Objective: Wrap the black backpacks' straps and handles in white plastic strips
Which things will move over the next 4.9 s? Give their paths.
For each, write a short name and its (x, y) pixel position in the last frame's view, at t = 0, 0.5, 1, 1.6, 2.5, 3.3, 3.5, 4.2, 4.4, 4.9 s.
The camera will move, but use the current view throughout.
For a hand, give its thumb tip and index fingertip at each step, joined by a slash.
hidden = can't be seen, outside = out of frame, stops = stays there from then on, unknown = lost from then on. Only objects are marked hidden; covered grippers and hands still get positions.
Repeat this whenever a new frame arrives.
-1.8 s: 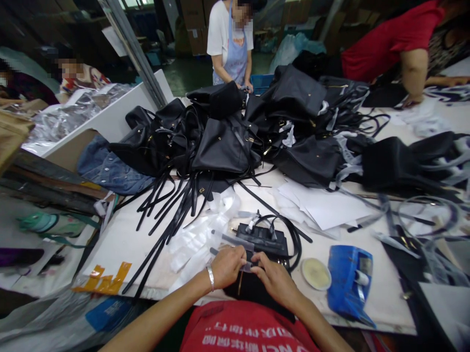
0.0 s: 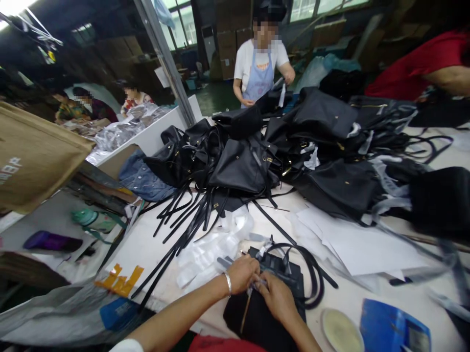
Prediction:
small black backpack: (268, 298) (262, 294) (247, 305) (265, 319) (274, 313) (269, 301) (271, 312) (273, 308) (273, 312) (273, 306)
translucent plastic strap sleeves: (232, 267) (215, 313) (173, 339) outside outside (239, 339) (239, 332) (247, 330) (243, 325) (248, 303)
left hand: (258, 279)/(258, 275) (219, 292)/(203, 304) unknown
right hand: (260, 284)/(260, 286) (266, 340)/(269, 342) (233, 333)/(234, 336) (265, 347)/(257, 338) outside/(266, 351) (258, 334)/(258, 330) (265, 325)/(263, 317) (268, 317)/(263, 317) (272, 299)/(269, 303) (258, 289)/(257, 291)

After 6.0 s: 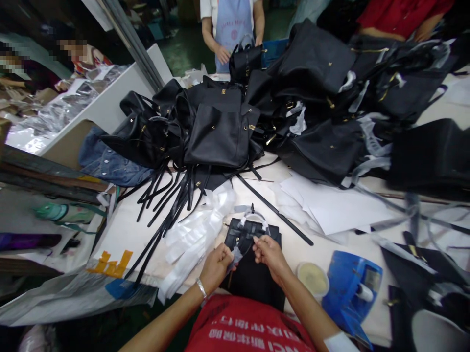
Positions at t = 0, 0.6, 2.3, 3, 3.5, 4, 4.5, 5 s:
small black backpack: (253, 262) (255, 255) stops
translucent plastic strap sleeves: (235, 257) (226, 270) (232, 265) (239, 253) (243, 249) (238, 260) (236, 263) (225, 270)
left hand: (235, 254)/(232, 260) (244, 251)/(242, 250) (249, 248)/(246, 248) (250, 238)/(252, 240) (253, 233)/(254, 235) (261, 230)/(259, 234) (240, 234)/(241, 242) (241, 234)/(240, 247)
right hand: (255, 239)/(258, 247) (257, 240)/(258, 244) (257, 237)/(259, 249) (260, 235)/(261, 244) (267, 233)/(263, 229) (267, 233)/(263, 235) (262, 227)/(260, 221) (244, 240)/(238, 236)

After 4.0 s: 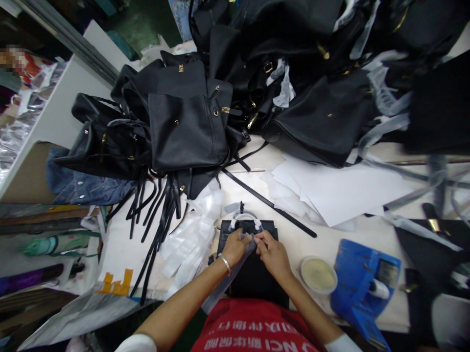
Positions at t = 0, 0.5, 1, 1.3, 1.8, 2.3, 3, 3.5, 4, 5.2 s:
small black backpack: (250, 260) (253, 263) (253, 262) (253, 260) (254, 259) (254, 261) (247, 276) (249, 263) hidden (251, 266)
translucent plastic strap sleeves: (234, 268) (230, 274) (218, 285) (223, 278) (228, 274) (223, 269) (232, 240) (245, 203) stops
small white wrapping sheet: hidden hidden hidden hidden hidden hidden hidden hidden (300, 181) (245, 243)
left hand: (252, 237)/(250, 241) (226, 249)/(230, 256) (227, 248)/(230, 262) (231, 242)/(234, 252) (237, 231)/(240, 238) (233, 234)/(238, 244) (233, 225)/(238, 231) (227, 250)/(222, 232) unknown
right hand: (258, 239)/(255, 241) (252, 234)/(250, 226) (232, 253)/(228, 246) (240, 243)/(237, 233) (247, 259)/(250, 265) (213, 281)/(217, 278) (216, 321)/(219, 291) (263, 244)/(264, 245) (286, 193)/(284, 194) (287, 216)/(289, 204)

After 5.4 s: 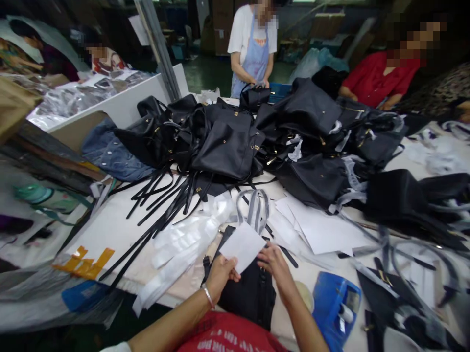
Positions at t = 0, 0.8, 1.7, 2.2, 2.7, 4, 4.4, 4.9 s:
small white wrapping sheet: (242, 246) (224, 256) (213, 282) (211, 281) (208, 281) (209, 278) stops
left hand: (239, 260)/(241, 262) (204, 276)/(212, 273) (208, 275)/(209, 270) (206, 273)/(214, 266) (205, 273)/(211, 263) (206, 271)/(215, 263) stops
right hand: (269, 251)/(267, 242) (224, 269)/(229, 257) (212, 274)/(214, 266) (212, 273)/(216, 265) (212, 276)/(216, 271) (217, 264)/(219, 265) (216, 262)/(219, 262) (218, 262)/(222, 261)

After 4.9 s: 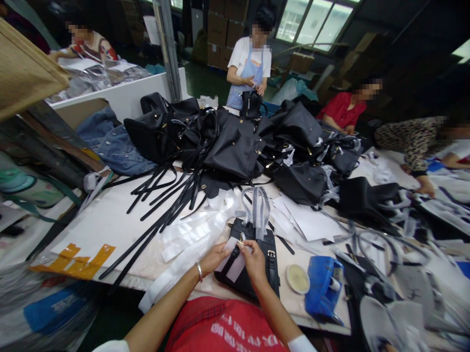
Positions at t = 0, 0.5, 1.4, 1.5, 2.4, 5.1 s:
left hand: (233, 251)/(238, 247) (239, 252)/(242, 245) (242, 250)/(244, 250) (242, 251)/(244, 252) (243, 251)/(242, 254) (249, 257)/(245, 260)

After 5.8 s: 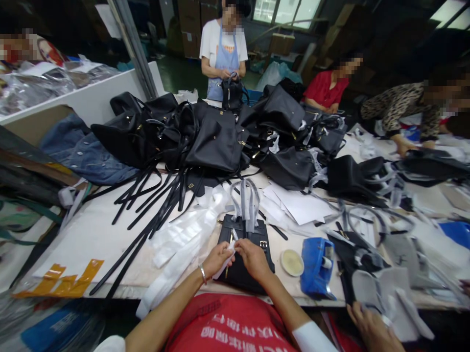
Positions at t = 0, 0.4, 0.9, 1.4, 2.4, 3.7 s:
small white wrapping sheet: (226, 258) (225, 255) (221, 254) (229, 248) (219, 261) (229, 254)
left hand: (234, 250)/(234, 253) (233, 246)/(234, 249) (226, 241)/(232, 240) (235, 248)/(233, 244) (219, 259)/(226, 261) (233, 265)/(230, 265)
right hand: (239, 249)/(235, 250) (239, 244)/(241, 239) (232, 241)/(232, 237) (234, 242)/(232, 239) (223, 261)/(223, 255) (228, 258)/(229, 258)

